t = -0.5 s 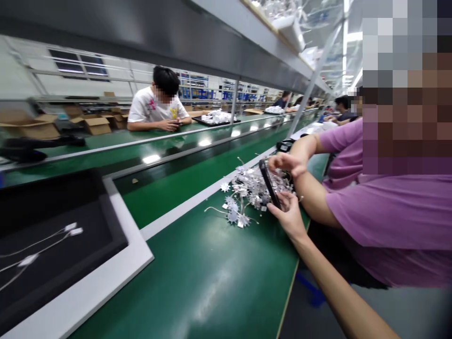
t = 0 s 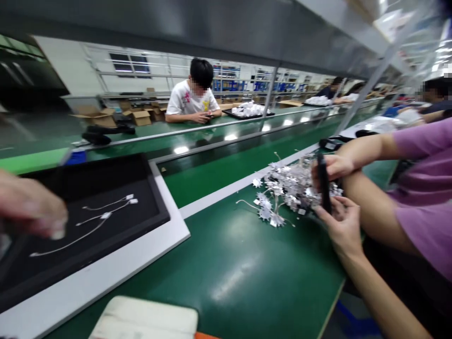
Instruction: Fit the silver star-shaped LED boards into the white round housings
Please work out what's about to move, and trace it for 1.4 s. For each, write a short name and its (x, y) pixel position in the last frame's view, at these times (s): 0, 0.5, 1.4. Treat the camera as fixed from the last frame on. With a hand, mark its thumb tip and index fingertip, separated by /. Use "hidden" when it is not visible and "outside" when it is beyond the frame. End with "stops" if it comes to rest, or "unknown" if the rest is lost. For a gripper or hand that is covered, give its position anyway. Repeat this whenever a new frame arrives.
black smartphone: (323, 184) (335, 130) (335, 130)
right hand: (313, 206)/(333, 199) (302, 210)/(306, 205) (189, 231)/(184, 221)

